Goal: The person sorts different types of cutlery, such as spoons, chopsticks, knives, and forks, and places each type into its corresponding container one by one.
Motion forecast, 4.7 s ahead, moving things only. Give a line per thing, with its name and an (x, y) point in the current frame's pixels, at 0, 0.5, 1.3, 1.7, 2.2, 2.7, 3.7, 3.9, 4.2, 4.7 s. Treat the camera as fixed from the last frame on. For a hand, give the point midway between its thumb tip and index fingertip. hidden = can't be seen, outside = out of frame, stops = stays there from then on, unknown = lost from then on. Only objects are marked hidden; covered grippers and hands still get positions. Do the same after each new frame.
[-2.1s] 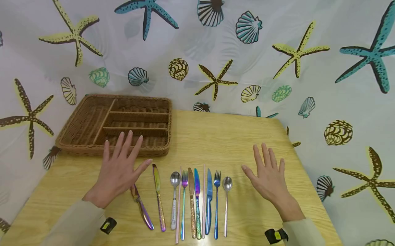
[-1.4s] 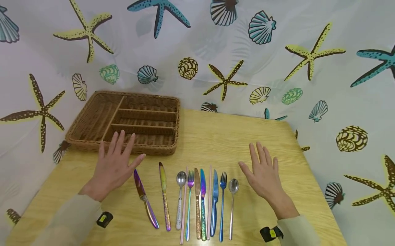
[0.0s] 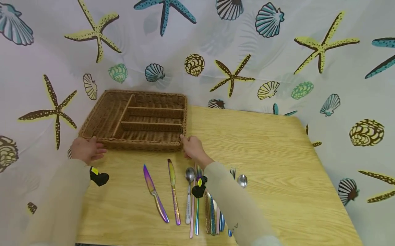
brown wicker cutlery tray: (137, 120) (137, 120) (144, 120) (153, 121) (165, 122) (174, 123) (197, 127) (200, 127) (205, 128) (205, 128)
left hand: (101, 137) (102, 137) (107, 136) (118, 139) (129, 142) (136, 140) (156, 138) (160, 139) (165, 138) (166, 139)
right hand: (183, 142) (183, 142) (188, 142) (198, 143) (209, 146) (219, 147) (242, 152) (246, 152) (250, 153) (251, 154)

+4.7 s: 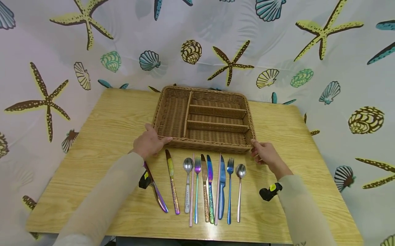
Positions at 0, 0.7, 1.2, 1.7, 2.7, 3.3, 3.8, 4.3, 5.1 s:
plain silver spoon: (239, 191) (239, 191) (236, 189) (237, 189) (240, 175) (231, 138) (225, 138) (224, 142) (224, 142)
right hand: (250, 145) (241, 181) (239, 184) (239, 184) (237, 171) (230, 138) (222, 136) stops

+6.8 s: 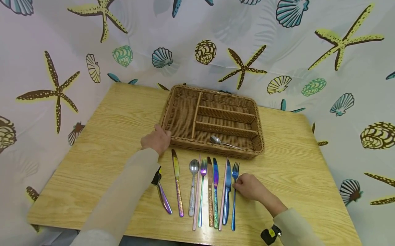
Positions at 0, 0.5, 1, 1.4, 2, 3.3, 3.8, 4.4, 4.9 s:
blue fork: (235, 194) (242, 196) (243, 195) (247, 182) (251, 137) (237, 126) (230, 128) (215, 129) hidden
left hand: (165, 128) (166, 130) (166, 129) (166, 129) (166, 130) (165, 131) (165, 131) (165, 136) (165, 133)
right hand: (237, 184) (241, 186) (241, 183) (240, 170) (239, 135) (228, 124) (223, 123) (225, 125) (230, 127)

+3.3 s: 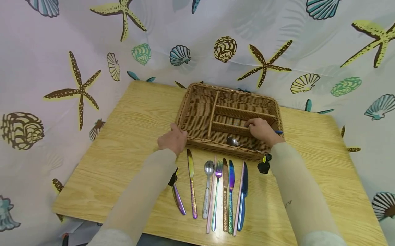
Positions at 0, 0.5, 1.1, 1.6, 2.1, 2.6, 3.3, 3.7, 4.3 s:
blue fork: (256, 128) (248, 129) (232, 129) hidden hidden hidden hidden hidden hidden
blue knife: (244, 195) (244, 195) (244, 195) (244, 195) (244, 195) (244, 196) (251, 197) (259, 194) (263, 184)
right hand: (246, 125) (241, 124) (243, 125) (249, 129) (246, 165) (245, 196) (253, 199) (259, 196) (261, 183)

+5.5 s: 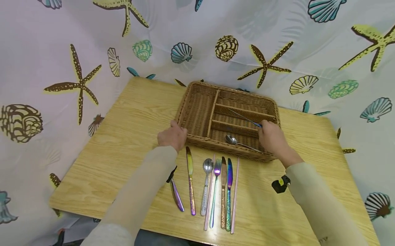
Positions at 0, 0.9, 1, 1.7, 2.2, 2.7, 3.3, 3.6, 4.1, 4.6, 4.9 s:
blue knife: (259, 126) (253, 108) (252, 109) (248, 111) (243, 116) hidden hidden hidden hidden hidden hidden
right hand: (257, 128) (249, 111) (248, 111) (246, 114) (248, 114) (253, 114) (249, 140) (239, 171) (237, 189) stops

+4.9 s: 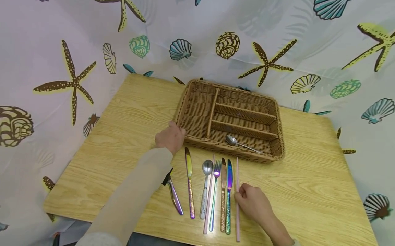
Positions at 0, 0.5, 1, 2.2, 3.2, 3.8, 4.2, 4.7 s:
pink chopstick: (238, 198) (231, 182) (223, 161) (202, 110) (197, 114) stops
right hand: (237, 193) (230, 181) (222, 158) (201, 111) (192, 124) (198, 120) (209, 137) (226, 179)

